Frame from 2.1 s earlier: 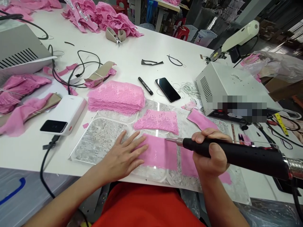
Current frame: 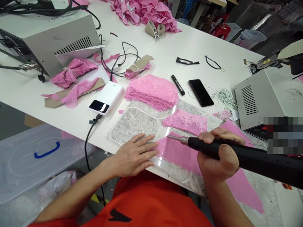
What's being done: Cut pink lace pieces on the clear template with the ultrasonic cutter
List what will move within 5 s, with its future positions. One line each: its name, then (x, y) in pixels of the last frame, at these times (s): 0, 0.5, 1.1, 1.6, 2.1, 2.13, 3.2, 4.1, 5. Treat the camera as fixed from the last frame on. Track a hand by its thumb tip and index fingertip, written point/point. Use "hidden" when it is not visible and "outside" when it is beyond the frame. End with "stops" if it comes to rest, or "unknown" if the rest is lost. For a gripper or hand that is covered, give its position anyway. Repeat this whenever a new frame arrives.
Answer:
black handheld ultrasonic cutter: (244, 158) (238, 162) (238, 161) (227, 163) (246, 163) (248, 164) (276, 174) outside outside
left hand: (152, 163)/(159, 153) (146, 165)/(154, 154) (144, 166)/(153, 157) (145, 168)/(152, 158) (145, 169)/(152, 159) (145, 169)/(152, 159) (145, 166)/(155, 157) (216, 178)/(219, 170) (216, 176)/(219, 168)
right hand: (219, 145)/(220, 140) (215, 150)/(215, 143) (214, 149)/(213, 143) (201, 153)/(199, 145) (225, 150)/(223, 145) (227, 150)/(225, 145) (256, 159)/(254, 150) outside outside

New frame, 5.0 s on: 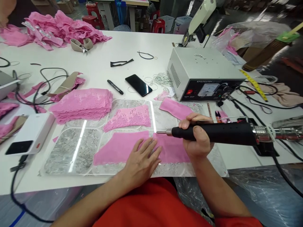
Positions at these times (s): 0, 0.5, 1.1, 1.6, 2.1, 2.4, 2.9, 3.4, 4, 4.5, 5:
black handheld ultrasonic cutter: (218, 133) (275, 149) (272, 146) (257, 146) (245, 145) (229, 142) (221, 147) (209, 147) (211, 148) (219, 155) outside
left hand: (158, 157)/(161, 149) (156, 149)/(161, 142) (157, 150)/(161, 142) (157, 150)/(160, 143) (158, 152)/(159, 144) (158, 152)/(159, 144) (152, 169)/(155, 158) (152, 172)/(154, 160) (152, 172)/(155, 159) (152, 171)/(155, 159) (160, 157)/(165, 149)
right hand: (195, 127)/(195, 123) (248, 139)/(246, 133) (241, 138)/(240, 134) (228, 138)/(227, 133) (219, 137)/(218, 132) (205, 135)/(205, 130) (204, 141)/(202, 135) (190, 141)/(189, 136) (193, 142)/(191, 137) (194, 150)/(191, 145) (300, 174)/(290, 165)

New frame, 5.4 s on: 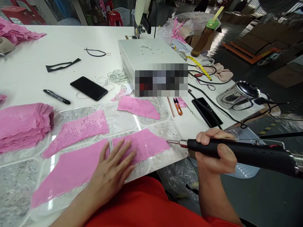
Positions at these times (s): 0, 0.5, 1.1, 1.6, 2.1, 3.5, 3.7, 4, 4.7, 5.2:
black handheld ultrasonic cutter: (244, 153) (239, 151) (231, 146) (227, 144) (216, 138) (190, 144) stops
pink fabric panel with lace layer: (71, 172) (71, 172) (71, 172) (71, 172) (71, 172) (71, 172) (71, 172) (73, 172) (78, 175) outside
pink fabric panel with lace layer: (141, 146) (141, 146) (141, 146) (141, 146) (141, 146) (119, 148) (91, 167) (90, 169) (83, 169) outside
left hand: (131, 163)/(137, 152) (128, 160)/(134, 149) (127, 160)/(132, 148) (126, 160)/(131, 148) (125, 160)/(131, 149) (99, 142)/(103, 143) (46, 178)/(53, 179) (42, 199)/(46, 198) (33, 201)/(42, 200) outside
right hand: (218, 146)/(215, 139) (217, 145)/(215, 140) (206, 141)/(203, 134) (199, 138)/(198, 133) (190, 134)/(189, 128) unknown

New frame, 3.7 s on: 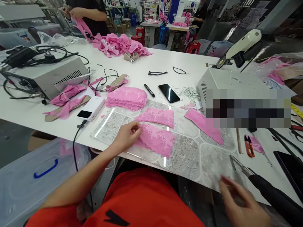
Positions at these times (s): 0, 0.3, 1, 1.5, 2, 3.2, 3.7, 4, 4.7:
pink fabric panel with lace layer: (151, 144) (150, 142) (149, 138) (129, 79) hidden hidden hidden hidden hidden
pink fabric panel with lace layer: (157, 139) (153, 141) (150, 137) (130, 79) (126, 96) stops
pink lace piece: (157, 117) (157, 117) (157, 117) (157, 117) (157, 116) (154, 116) (150, 133) (163, 135) (187, 151)
pink lace piece: hidden hidden hidden hidden hidden hidden (148, 111) (148, 111) (163, 116)
left hand: (142, 128)/(142, 131) (131, 138)/(132, 138) (128, 135)/(129, 138) (112, 84)/(113, 88) (139, 123)/(139, 124) (138, 116)/(134, 119) (134, 126)/(131, 130) (182, 123)/(178, 126) (154, 120)/(155, 121)

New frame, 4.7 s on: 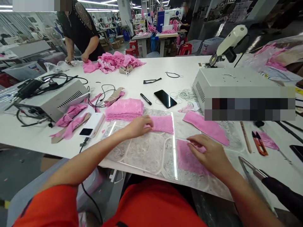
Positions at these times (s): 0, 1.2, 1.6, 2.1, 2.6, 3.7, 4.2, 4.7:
pink lace piece: (160, 124) (152, 125) (150, 145) (150, 155) stops
left hand: (153, 129)/(154, 130) (139, 123)/(139, 126) (135, 142)/(136, 144) (136, 138)/(138, 136) (142, 135)/(141, 134) (140, 125)/(140, 129) (143, 127)/(142, 131) (145, 130)/(149, 129)
right hand: (190, 143)/(188, 141) (167, 131)/(163, 130) (165, 157)/(157, 157) (167, 136)/(165, 133) (168, 130)/(171, 130) (174, 125)/(172, 128) (174, 126)/(173, 128) (177, 129)/(174, 129)

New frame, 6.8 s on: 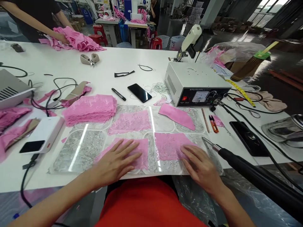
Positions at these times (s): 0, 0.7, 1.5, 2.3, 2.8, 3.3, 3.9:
pink lace piece: (174, 146) (197, 149) stops
pink lace piece: (128, 154) (133, 151) stops
plain pink fabric piece: (178, 116) (178, 116) (178, 115) (178, 115) (181, 133) (182, 143) (182, 143)
left hand: (132, 164)/(142, 153) (158, 162)/(165, 151) (166, 115)/(166, 111) (168, 109)/(165, 110) (170, 135)/(167, 138) (170, 152)/(168, 151) (168, 149)/(165, 152)
right hand: (184, 159)/(179, 150) (203, 153)/(200, 144) (191, 125)/(189, 128) (184, 125)/(187, 121) (197, 137)/(192, 136) (203, 154)/(196, 150) (201, 155)/(197, 150)

